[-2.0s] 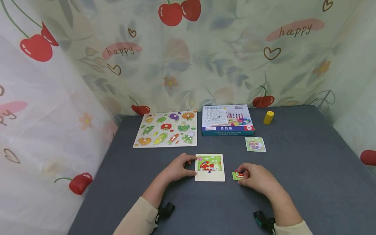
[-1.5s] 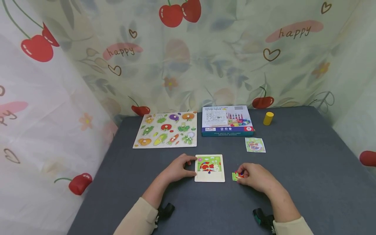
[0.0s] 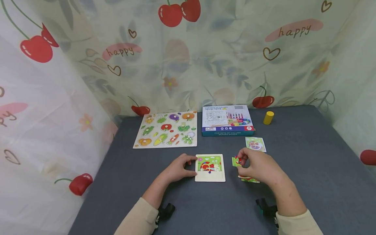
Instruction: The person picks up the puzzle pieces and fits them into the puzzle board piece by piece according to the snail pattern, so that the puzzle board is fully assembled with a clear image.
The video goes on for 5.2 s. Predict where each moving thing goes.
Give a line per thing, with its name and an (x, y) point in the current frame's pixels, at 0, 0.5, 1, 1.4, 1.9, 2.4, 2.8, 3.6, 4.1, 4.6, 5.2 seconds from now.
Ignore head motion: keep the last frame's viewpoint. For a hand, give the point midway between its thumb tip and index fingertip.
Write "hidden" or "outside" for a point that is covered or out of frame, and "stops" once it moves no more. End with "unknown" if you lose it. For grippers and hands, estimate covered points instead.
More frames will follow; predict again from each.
green corner puzzle piece: (236, 162) (230, 158) (220, 157) (210, 161) (203, 169) (203, 172) (203, 173) (201, 175) stops
right hand: (236, 164) (231, 159) (220, 159) (211, 162) (203, 169) (203, 172) (202, 171) (200, 170) (199, 171) (200, 169) (207, 163)

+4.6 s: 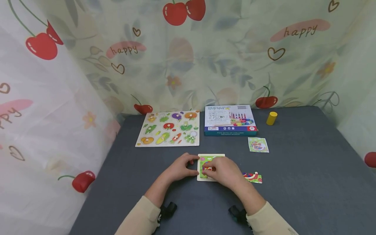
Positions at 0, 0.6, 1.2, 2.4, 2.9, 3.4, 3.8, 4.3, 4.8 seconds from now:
right hand: (202, 169) (210, 163) (226, 161) (245, 175) (243, 174) stops

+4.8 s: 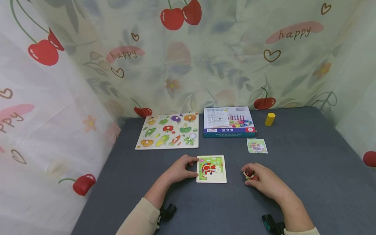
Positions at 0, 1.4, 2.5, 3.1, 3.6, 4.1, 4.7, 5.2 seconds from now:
red and blue snail shell puzzle piece: (248, 175) (234, 158) (210, 169) (210, 174) stops
right hand: (241, 175) (228, 157) (206, 169) (206, 174) stops

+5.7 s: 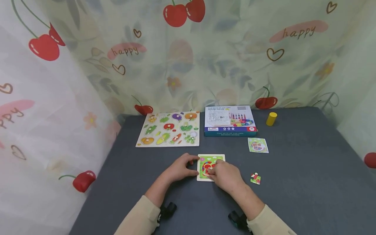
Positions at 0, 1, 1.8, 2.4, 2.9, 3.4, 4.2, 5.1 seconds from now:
right hand: (208, 174) (211, 168) (226, 163) (240, 163) (249, 166) (253, 174) (252, 177) (253, 177)

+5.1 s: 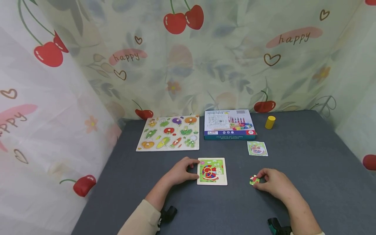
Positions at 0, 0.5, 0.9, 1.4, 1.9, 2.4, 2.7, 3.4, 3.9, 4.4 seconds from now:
green and red corner puzzle piece: (254, 181) (254, 181) (253, 178) (250, 171) (236, 164) (225, 167) (222, 172) (221, 175) stops
right hand: (253, 179) (252, 180) (251, 178) (249, 171) (236, 165) (225, 167) (222, 172) (220, 174) stops

